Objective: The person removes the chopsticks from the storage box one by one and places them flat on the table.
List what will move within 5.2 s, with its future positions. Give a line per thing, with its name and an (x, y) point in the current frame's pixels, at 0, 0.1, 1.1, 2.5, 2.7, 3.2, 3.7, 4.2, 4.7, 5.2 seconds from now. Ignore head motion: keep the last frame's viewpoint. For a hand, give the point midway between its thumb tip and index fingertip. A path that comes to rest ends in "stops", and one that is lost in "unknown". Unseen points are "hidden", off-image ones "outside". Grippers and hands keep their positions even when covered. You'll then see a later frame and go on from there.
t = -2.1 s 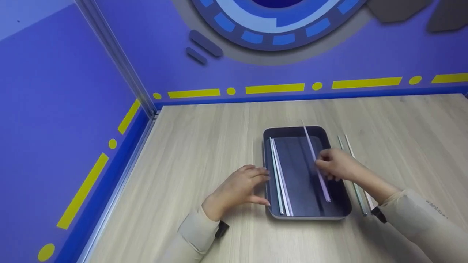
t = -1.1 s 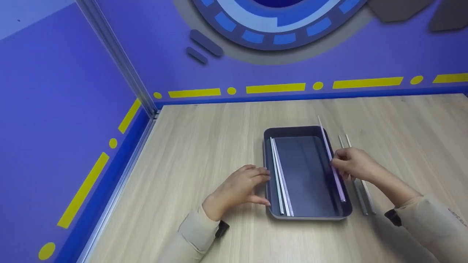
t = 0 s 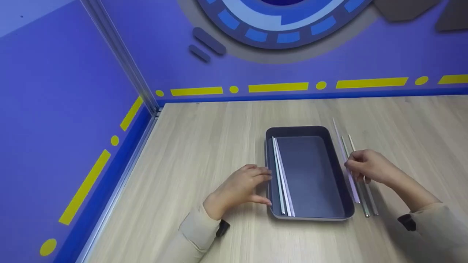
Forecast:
purple chopstick: (346, 161) (347, 162) (360, 169) (372, 174) stops
right hand: (351, 170) (352, 171) (366, 175) (379, 184) (378, 184) (377, 185) (376, 186) (375, 185) (378, 182) (375, 172)

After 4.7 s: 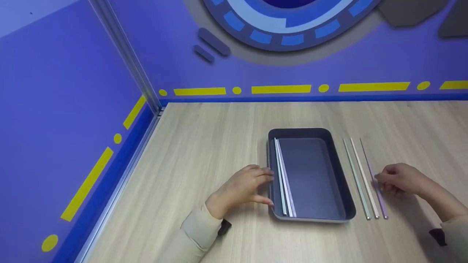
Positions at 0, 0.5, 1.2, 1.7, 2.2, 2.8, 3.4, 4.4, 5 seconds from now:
right hand: (380, 185) (377, 175) (355, 169) (337, 167) (319, 171) (306, 179) (294, 189) stops

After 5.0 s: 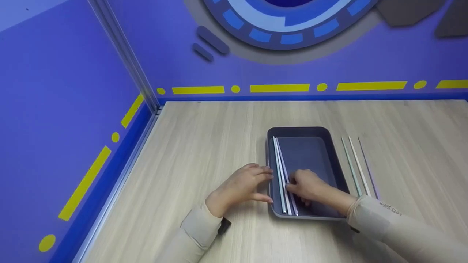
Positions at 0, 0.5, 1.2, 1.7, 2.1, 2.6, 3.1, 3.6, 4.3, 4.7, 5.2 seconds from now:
purple chopstick: (287, 176) (287, 176) (290, 175) (292, 173) (296, 169) (301, 167) (307, 165) (317, 164) (329, 162) (334, 162) (343, 164)
right hand: (292, 191) (292, 191) (294, 188) (297, 185) (301, 181) (306, 178) (313, 177) (322, 175) (333, 175) (339, 175) (349, 176)

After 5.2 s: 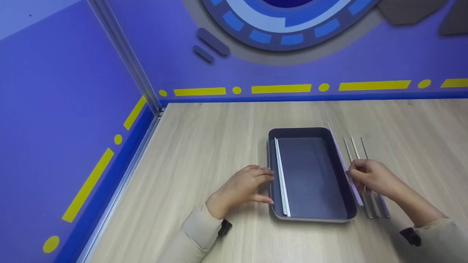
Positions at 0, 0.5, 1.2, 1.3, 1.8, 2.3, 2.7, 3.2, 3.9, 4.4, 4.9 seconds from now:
purple chopstick: (345, 165) (357, 167) (373, 170) (375, 171) (381, 173) stops
right hand: (351, 177) (363, 179) (379, 183) (381, 183) (387, 185) (389, 188) (390, 190) (388, 192) (387, 193) (387, 192) (390, 183)

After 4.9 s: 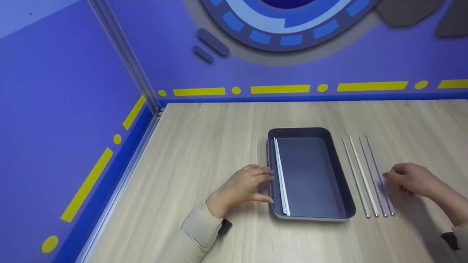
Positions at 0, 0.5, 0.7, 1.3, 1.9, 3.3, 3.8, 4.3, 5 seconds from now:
right hand: (388, 182) (378, 172) (376, 170) (353, 157) (324, 152) (289, 159) (288, 169) (287, 177) (285, 177)

